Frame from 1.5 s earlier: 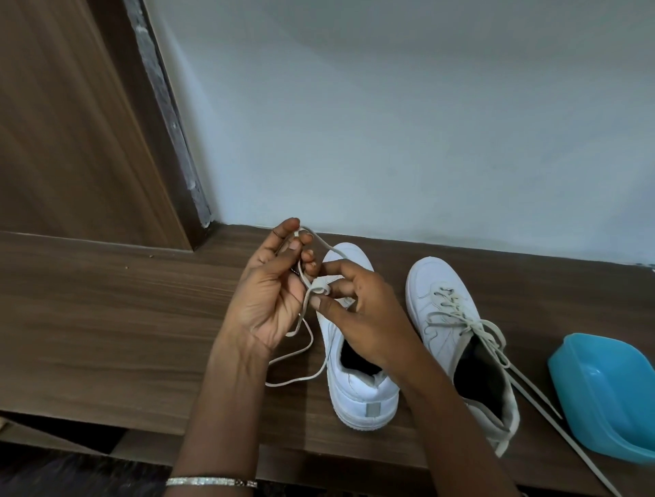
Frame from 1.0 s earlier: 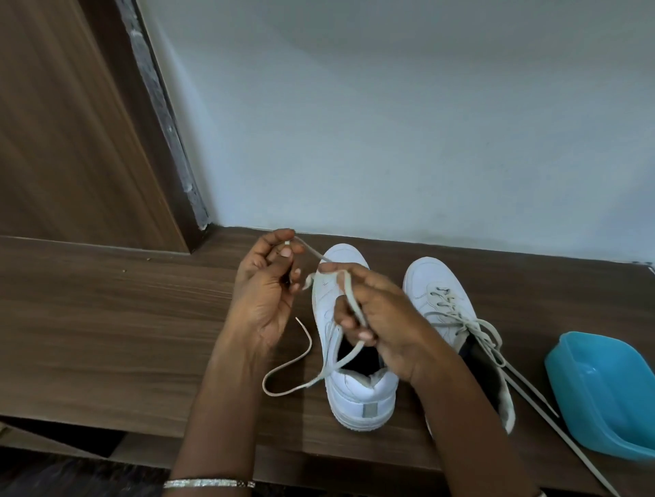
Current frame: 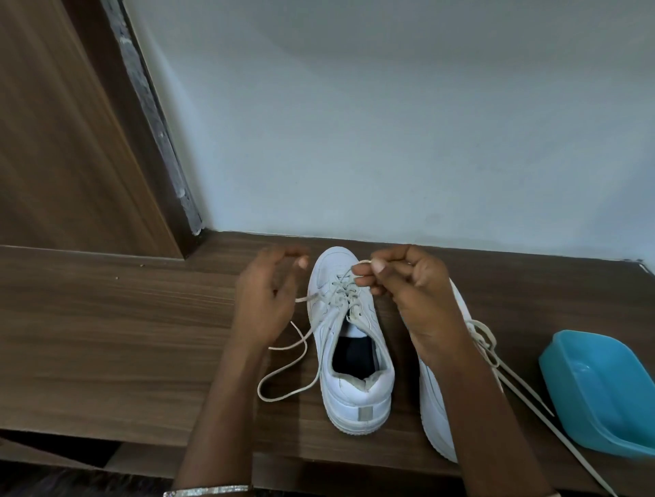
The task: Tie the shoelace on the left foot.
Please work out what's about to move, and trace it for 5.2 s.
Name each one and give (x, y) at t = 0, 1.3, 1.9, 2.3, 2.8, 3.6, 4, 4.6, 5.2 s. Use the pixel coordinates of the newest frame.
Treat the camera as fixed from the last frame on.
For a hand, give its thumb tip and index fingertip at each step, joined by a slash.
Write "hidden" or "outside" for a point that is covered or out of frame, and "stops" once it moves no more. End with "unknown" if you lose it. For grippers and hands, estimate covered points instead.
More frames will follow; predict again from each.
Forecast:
off-white shoelace: (340, 289) (357, 306) (363, 309) (364, 308) (359, 310) (368, 310) (367, 305) (368, 310) (357, 308)
left hand: (300, 257)/(304, 252) (350, 307)/(350, 308) (363, 317)/(362, 315) (362, 330)/(337, 278) (358, 332)/(330, 265) (361, 337)/(333, 266) (359, 336)/(331, 266) (359, 336)/(335, 286) (345, 323)/(335, 326)
right hand: (376, 262)/(373, 261) (366, 316)/(373, 312) (370, 317)/(368, 312) (420, 272)/(414, 271) (361, 316)/(365, 314) (374, 294)/(383, 280) (389, 274)/(387, 289) (403, 273)/(409, 278) (372, 302)/(381, 311)

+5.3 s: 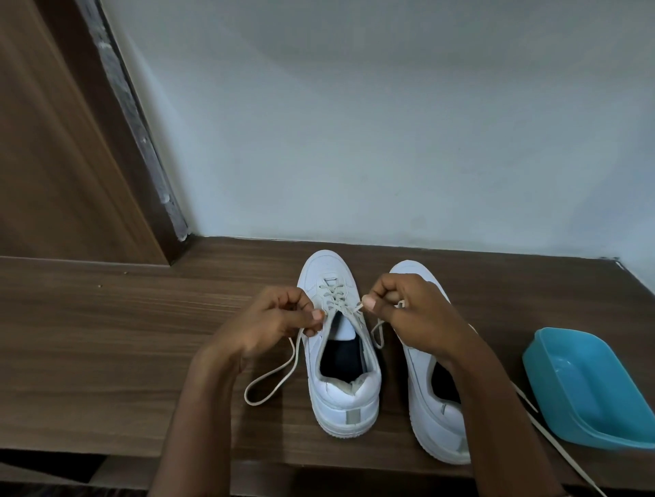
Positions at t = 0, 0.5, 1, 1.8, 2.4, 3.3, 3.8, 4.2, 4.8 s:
off-white shoelace: (343, 309) (342, 310) (342, 311) (341, 308) (341, 306) (332, 306) (330, 303) (337, 307) (342, 309)
left hand: (322, 318)/(318, 325) (313, 311)/(311, 318) (326, 317)/(324, 317) (307, 282)/(312, 314) (322, 242)/(318, 288) (336, 274)/(336, 279) (303, 271)/(317, 270) (327, 287)/(340, 286) (342, 297)/(354, 283)
right hand: (362, 297)/(370, 309) (378, 304)/(389, 313) (371, 302)/(376, 311) (365, 280)/(370, 314) (371, 254)/(358, 278) (330, 322)/(320, 308) (350, 287)/(344, 279) (352, 267)/(340, 265) (358, 270)/(346, 279)

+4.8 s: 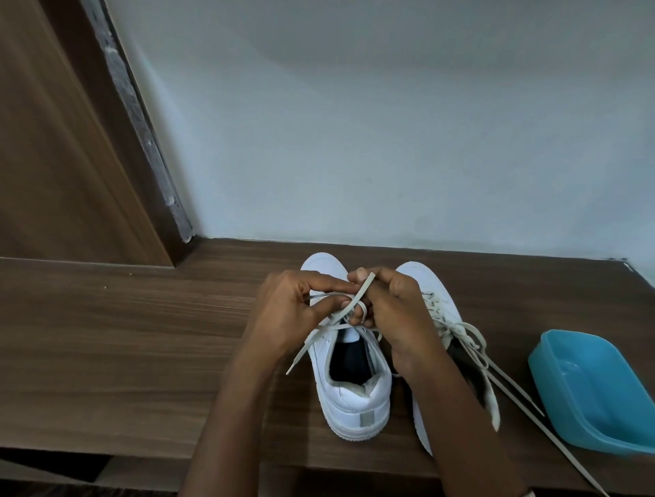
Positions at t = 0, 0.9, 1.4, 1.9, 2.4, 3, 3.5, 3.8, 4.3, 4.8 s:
left hand: (345, 298)/(357, 285) (324, 291)/(329, 303) (324, 292)/(328, 299) (303, 300)/(302, 318) (295, 261)/(291, 290) (337, 295)/(332, 291) (322, 308)/(319, 317) (323, 299)/(317, 320) (326, 271)/(339, 287) (343, 292)/(355, 285)
right hand: (361, 272)/(349, 281) (338, 300)/(340, 292) (347, 274)/(354, 300) (426, 239)/(424, 264) (444, 237)/(449, 257) (345, 318)/(346, 310) (363, 316)/(372, 320) (362, 313)/(369, 327) (365, 266)/(348, 280) (356, 283)/(341, 279)

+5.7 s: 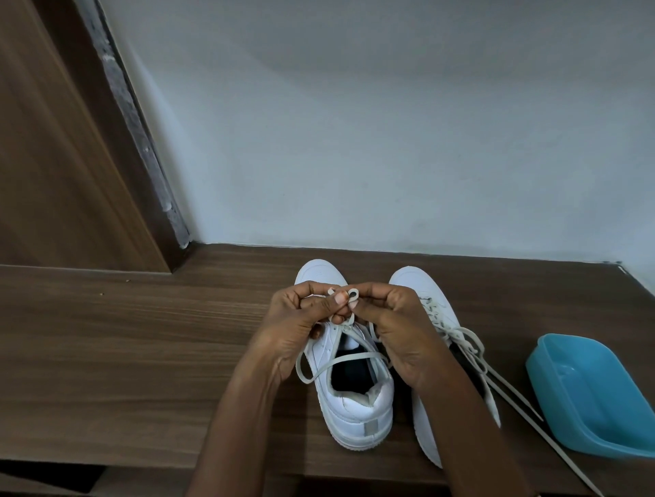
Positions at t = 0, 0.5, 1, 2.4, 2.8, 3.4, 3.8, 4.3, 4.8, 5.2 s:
off-white shoelace: (348, 313) (348, 313) (347, 310) (345, 314) (341, 314) (339, 318) stops
left hand: (346, 298)/(345, 296) (347, 293)/(336, 298) (345, 308)/(335, 298) (336, 304)/(341, 293) (335, 315)/(339, 315) (328, 304)/(329, 325) (328, 308)/(331, 329) (330, 314)/(331, 330) (318, 313)/(323, 303) (308, 310)/(310, 300)
right hand: (349, 302)/(340, 295) (351, 288)/(341, 291) (353, 287)/(344, 289) (341, 331)/(349, 311) (343, 315)/(343, 303) (361, 312)/(354, 314) (347, 325)/(337, 320) (333, 333)/(343, 316) (348, 317)/(347, 312) (381, 315)/(371, 313)

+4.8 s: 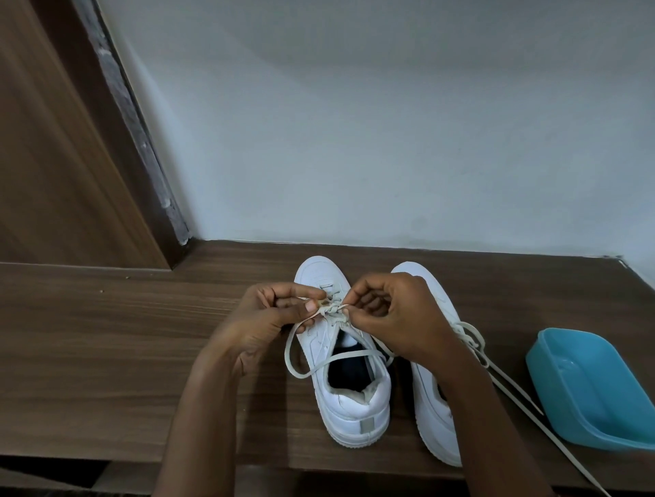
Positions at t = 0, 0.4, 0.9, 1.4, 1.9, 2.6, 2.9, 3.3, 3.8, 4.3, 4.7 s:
white sneaker: (343, 351) (343, 351) (343, 351) (343, 351) (343, 351) (343, 351) (343, 351) (343, 351) (341, 349) (359, 321) (379, 297)
white sneaker: (433, 369) (433, 369) (433, 369) (433, 369) (433, 369) (433, 369) (433, 369) (433, 369) (451, 361) (427, 327) (451, 309)
off-white shoelace: (333, 310) (335, 313) (338, 318) (338, 319) (337, 319) (329, 318) (332, 324) (332, 324) (334, 319) (358, 291) (376, 245)
left hand: (317, 308)/(323, 298) (308, 305)/(310, 295) (299, 312)/(291, 297) (310, 305)/(308, 313) (324, 300)/(321, 308) (279, 336)/(271, 359) (267, 340)/(251, 359) (322, 375)/(310, 363) (394, 437)/(363, 375) (384, 380)/(386, 357) (422, 362)/(412, 332)
right hand: (348, 312)/(347, 307) (381, 310)/(371, 308) (386, 316)/(381, 318) (385, 322)/(380, 322) (350, 326)/(367, 327) (362, 329)/(367, 344) (409, 360)/(404, 368) (439, 463)/(427, 466) (451, 449)/(450, 382) (426, 386)/(425, 378) (457, 350)/(448, 327)

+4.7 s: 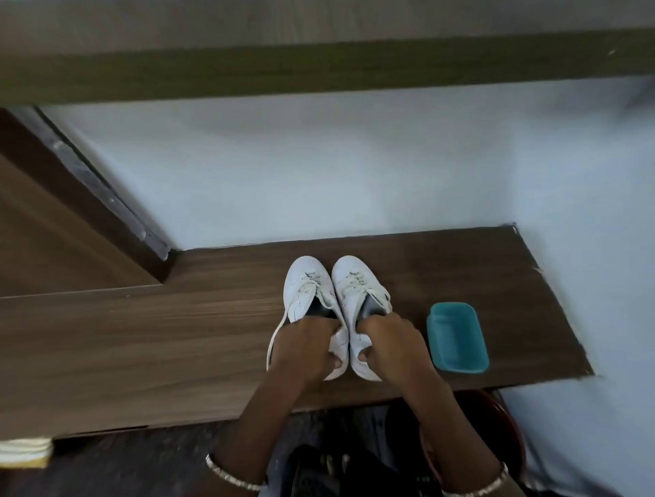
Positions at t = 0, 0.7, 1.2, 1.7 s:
white sneaker: (316, 315) (457, 432) outside outside
white sneaker: (364, 315) outside outside outside
off-white shoelace: (309, 287) (513, 392) outside outside
left hand: (341, 358)/(337, 337) outside outside outside
right hand: (361, 348)/(359, 331) outside outside outside

